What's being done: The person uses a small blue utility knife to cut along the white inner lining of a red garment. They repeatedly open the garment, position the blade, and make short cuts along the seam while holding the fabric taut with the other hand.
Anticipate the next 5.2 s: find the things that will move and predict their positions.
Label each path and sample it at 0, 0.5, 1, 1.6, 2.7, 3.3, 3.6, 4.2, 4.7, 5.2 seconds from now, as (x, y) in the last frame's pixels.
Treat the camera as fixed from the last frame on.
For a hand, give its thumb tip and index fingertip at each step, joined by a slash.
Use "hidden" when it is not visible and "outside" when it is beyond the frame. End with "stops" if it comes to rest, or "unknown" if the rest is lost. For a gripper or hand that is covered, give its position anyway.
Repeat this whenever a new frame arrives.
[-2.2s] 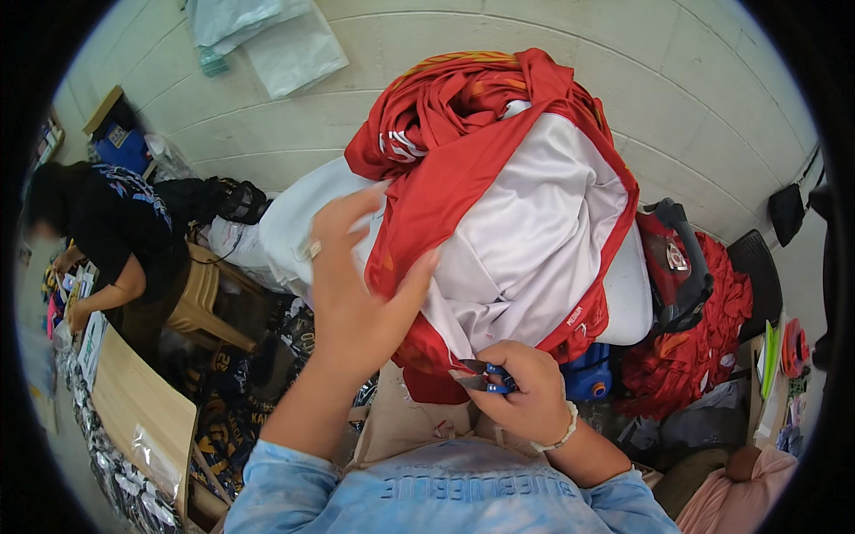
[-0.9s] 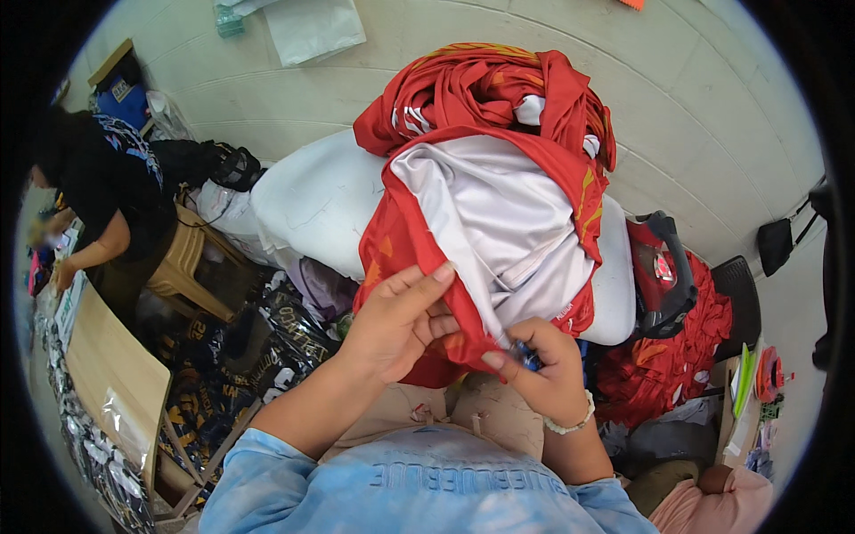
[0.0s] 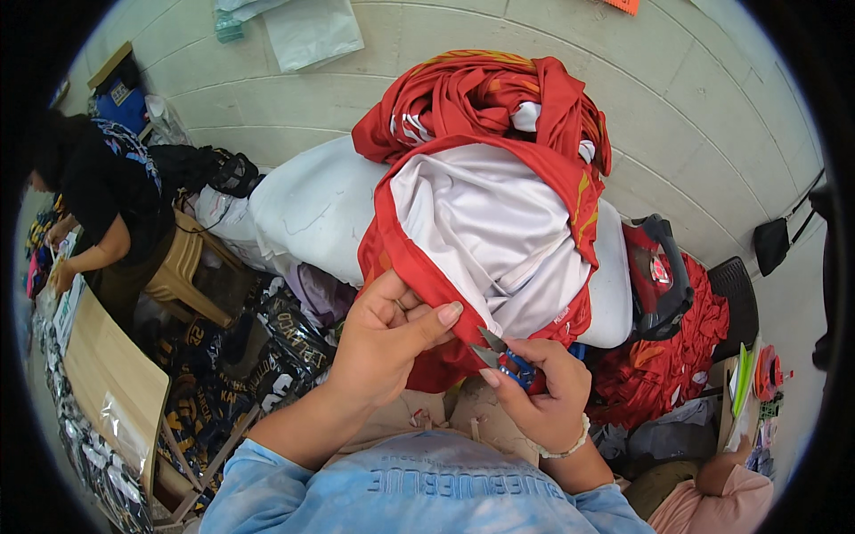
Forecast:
small blue thread snips: (506, 360) (510, 344) (508, 333) (516, 332) (512, 336) (510, 331) (511, 333) (510, 332) (508, 331) (514, 345)
left hand: (450, 309)/(446, 259) (451, 299)/(454, 263) (460, 312)/(450, 257) (458, 310)/(451, 260) (466, 320)/(464, 267) (466, 319)/(466, 271) (468, 322)/(466, 272) (465, 321)/(463, 275) (465, 326)/(466, 277) (457, 296)/(440, 238)
right hand: (486, 375)/(512, 345) (491, 359)/(518, 331) (489, 350)/(511, 317) (496, 351)/(520, 315) (497, 350)/(516, 321) (490, 350)/(512, 316) (494, 353)/(512, 320) (492, 351)/(510, 321) (491, 347)/(509, 322) (485, 355)/(496, 337)

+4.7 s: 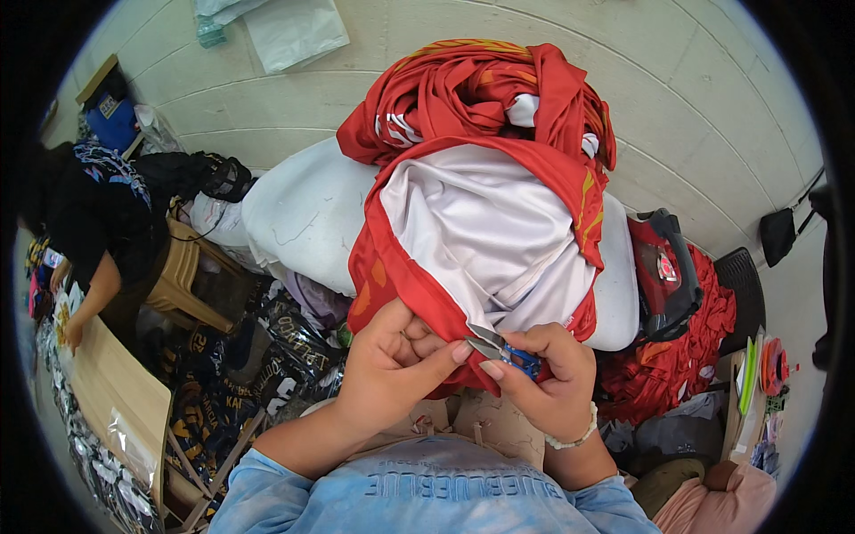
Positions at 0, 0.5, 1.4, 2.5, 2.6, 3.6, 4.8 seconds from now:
small blue thread snips: (506, 351) (514, 362) (511, 364) (501, 360) (500, 359) (524, 369) (499, 350)
left hand: (458, 350)/(460, 295) (449, 317)/(430, 252) (456, 334)/(430, 253) (449, 342)/(420, 261) (449, 342)/(423, 263) (439, 325)/(418, 250) (451, 341)/(430, 264)
right hand: (488, 368)/(508, 341) (482, 373)/(495, 353) (490, 383)/(515, 349) (482, 377)/(503, 351) (482, 378)/(504, 352) (505, 387)/(522, 354) (482, 369)/(502, 339)

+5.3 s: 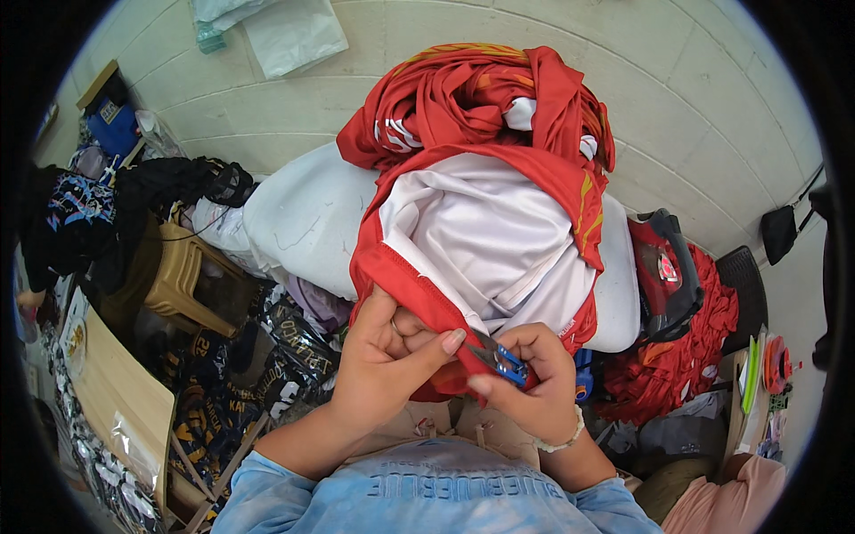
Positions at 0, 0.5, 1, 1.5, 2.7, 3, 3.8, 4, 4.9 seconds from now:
left hand: (451, 338)/(430, 266) (443, 329)/(421, 257) (444, 337)/(423, 267) (448, 343)/(429, 273) (450, 330)/(424, 257) (457, 337)/(433, 262) (454, 343)/(441, 273) (455, 332)/(434, 262) (449, 328)/(411, 247)

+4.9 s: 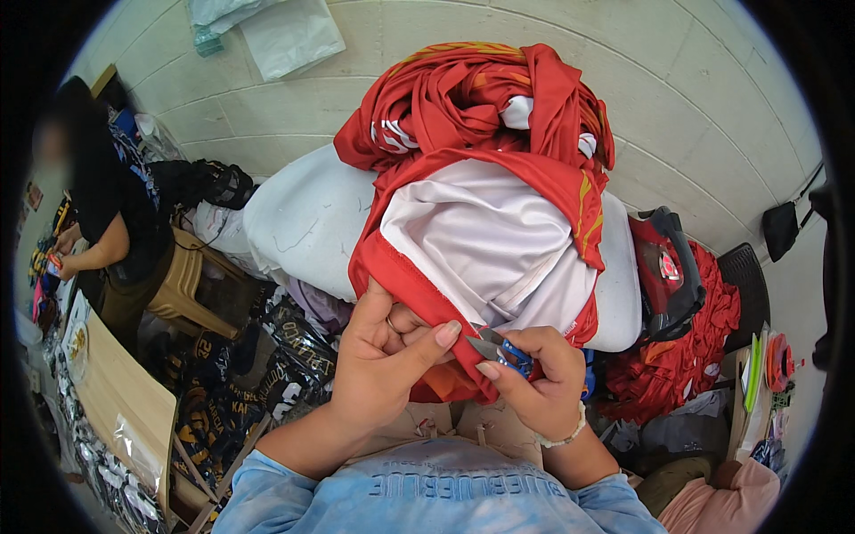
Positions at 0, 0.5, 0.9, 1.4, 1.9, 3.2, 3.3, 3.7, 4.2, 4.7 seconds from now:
small blue thread snips: (502, 351) (510, 363) (515, 381) (507, 352) (498, 349) (500, 346) (498, 346) (499, 346) (503, 346) (594, 277)
left hand: (446, 330)/(408, 249) (453, 330)/(420, 252) (442, 322)/(408, 244) (449, 335)/(417, 250) (446, 338)/(411, 251) (448, 334)/(414, 252) (449, 335)/(412, 251) (448, 336)/(412, 252) (451, 336)/(408, 253) (415, 295)/(400, 247)
right hand: (482, 371)/(502, 339) (477, 372)/(492, 357) (497, 397)/(501, 378) (487, 377)/(511, 342) (479, 370)/(503, 342) (478, 366)/(503, 339) (477, 367)/(501, 339) (478, 364)/(501, 338) (485, 360)/(504, 337) (557, 272)/(584, 248)

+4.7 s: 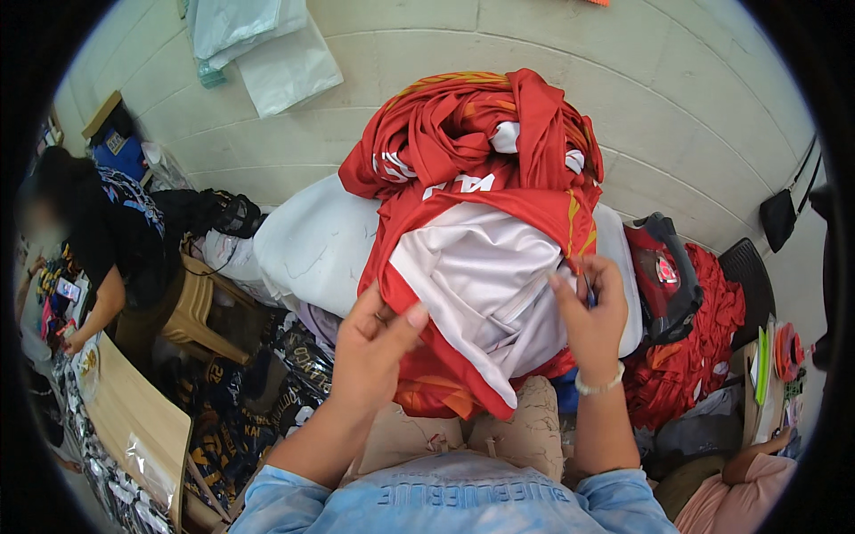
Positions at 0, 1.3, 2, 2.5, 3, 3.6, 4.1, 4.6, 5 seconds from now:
red jersey with white lining: (477, 291) (451, 252) (461, 262) (474, 266) (464, 308) (473, 303) (475, 299) stops
small blue thread snips: (588, 287) (572, 298) (524, 349) (510, 400) (611, 406) (615, 367) (597, 360) (520, 363) (506, 362)
left hand: (419, 313)/(404, 270) (356, 195)/(390, 187) (351, 229)/(393, 213) (404, 259)/(433, 241) (338, 220)/(370, 210) (415, 291)/(426, 272) (420, 301)/(408, 250) (461, 343)/(425, 257) (462, 347)/(425, 261)
right hand: (552, 285)/(577, 261) (537, 271)/(528, 254) (498, 354)/(505, 334) (488, 407)/(470, 392) (583, 433)/(579, 424) (584, 377)/(582, 377) (573, 360)/(570, 354) (498, 380)/(508, 347) (483, 386)/(509, 354)

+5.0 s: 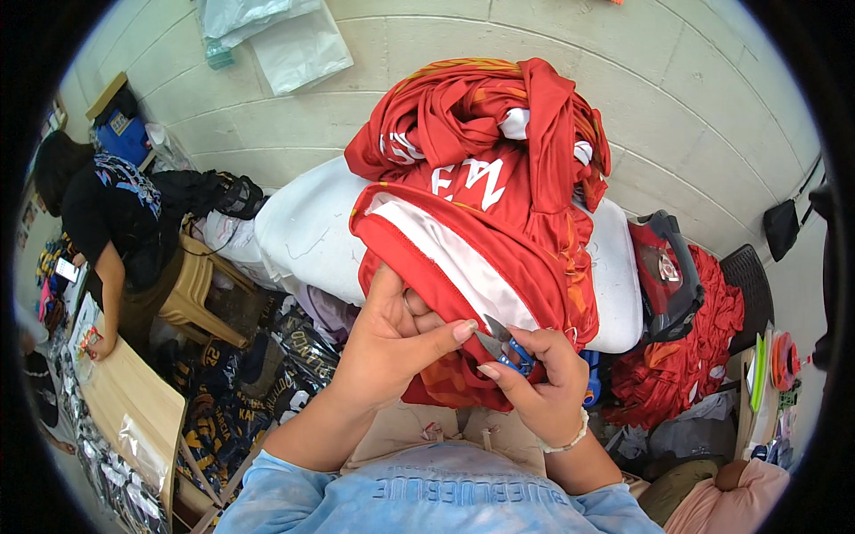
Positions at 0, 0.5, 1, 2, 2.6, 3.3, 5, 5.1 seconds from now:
red jersey with white lining: (477, 276) (477, 277) (478, 277) (492, 270) (500, 272) (495, 273) stops
small blue thread snips: (508, 347) (507, 347) (509, 347) (527, 345) (531, 342) (542, 349) (532, 350) (542, 350)
left hand: (466, 328)/(430, 240) (468, 334)/(435, 244) (471, 339)/(436, 244) (480, 310)/(456, 236) (495, 324)/(474, 251) (485, 312)/(438, 227) (490, 307)/(443, 235) (489, 305)/(442, 235)
right hand: (484, 371)/(511, 339) (484, 365)/(509, 338) (486, 362)/(508, 337) (508, 363)/(531, 337) (510, 360)/(535, 332) (509, 358)/(528, 342) (514, 361)/(526, 335) (517, 358)/(532, 331)

